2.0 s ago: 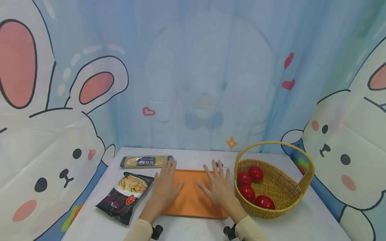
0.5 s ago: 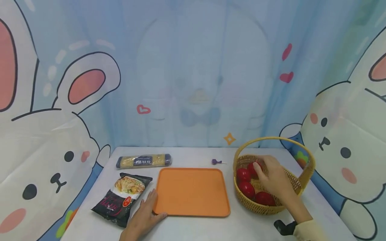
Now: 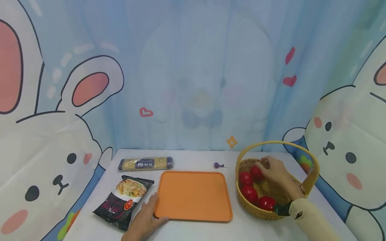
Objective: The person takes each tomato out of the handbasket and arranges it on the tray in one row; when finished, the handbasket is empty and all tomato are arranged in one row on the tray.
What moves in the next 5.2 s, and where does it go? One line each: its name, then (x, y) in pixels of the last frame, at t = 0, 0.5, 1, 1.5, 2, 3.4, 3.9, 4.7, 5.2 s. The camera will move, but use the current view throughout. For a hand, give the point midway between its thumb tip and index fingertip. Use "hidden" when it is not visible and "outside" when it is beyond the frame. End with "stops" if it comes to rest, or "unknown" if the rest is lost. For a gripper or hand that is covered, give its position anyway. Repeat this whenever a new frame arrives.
red tomato: (258, 173) (257, 173) (257, 173) (260, 176) (262, 182) (251, 179) (228, 191) (176, 203) (167, 192)
right hand: (267, 161) (262, 167) (265, 167) (267, 172) (269, 177) (256, 175) (232, 186) (183, 200) (175, 188)

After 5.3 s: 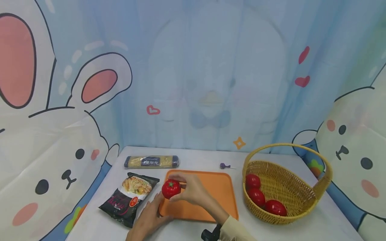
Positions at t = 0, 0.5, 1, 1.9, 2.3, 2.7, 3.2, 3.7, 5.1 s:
red tomato: (253, 182) (253, 182) (253, 182) (253, 182) (253, 182) (252, 182) (252, 182) (262, 183) (272, 188)
right hand: (180, 185) (181, 181) (180, 183) (183, 180) (197, 191) (241, 195) (260, 181) (271, 171) (276, 184)

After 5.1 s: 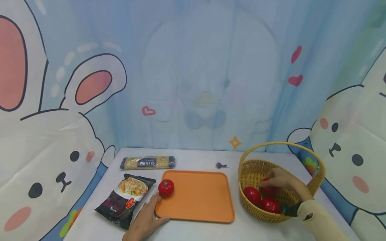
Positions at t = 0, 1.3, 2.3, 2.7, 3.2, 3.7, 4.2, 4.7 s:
red tomato: (267, 186) (255, 175) (226, 184) (210, 186) (195, 188) (187, 187) stops
right hand: (272, 183) (257, 171) (233, 179) (217, 181) (203, 182) (195, 182) stops

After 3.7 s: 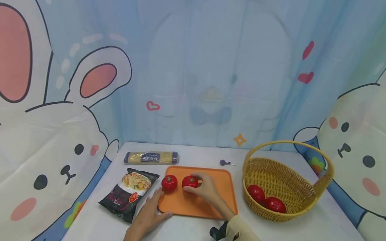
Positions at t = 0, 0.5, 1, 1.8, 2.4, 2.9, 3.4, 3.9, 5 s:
red tomato: (256, 194) (256, 194) (256, 194) (256, 194) (258, 185) (259, 179) (258, 177) (258, 178) (259, 181)
right hand: (198, 178) (198, 177) (196, 177) (199, 171) (241, 201) (273, 168) (266, 163) (262, 163) (264, 174)

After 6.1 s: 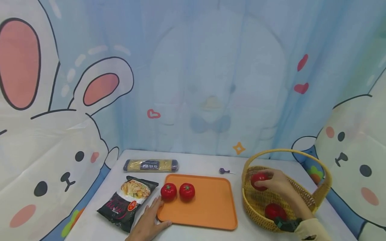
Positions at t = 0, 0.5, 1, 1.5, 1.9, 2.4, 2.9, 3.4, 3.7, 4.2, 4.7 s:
red tomato: (261, 181) (258, 186) (256, 186) (253, 186) (242, 190) (227, 193) (214, 196) (209, 194) (207, 193) stops
right hand: (266, 176) (263, 181) (261, 182) (256, 182) (245, 186) (232, 190) (220, 192) (215, 191) (214, 190) stops

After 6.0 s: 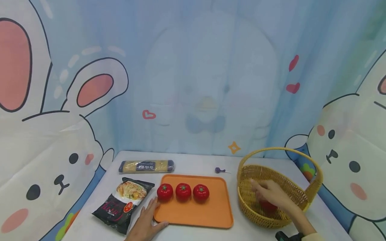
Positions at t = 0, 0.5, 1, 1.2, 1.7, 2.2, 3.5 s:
red tomato: (269, 206) (258, 188) (259, 189) (258, 190) (254, 182) (254, 190) (252, 190)
right hand: (262, 183) (268, 166) (264, 176) (262, 180) (260, 175) (259, 183) (255, 184)

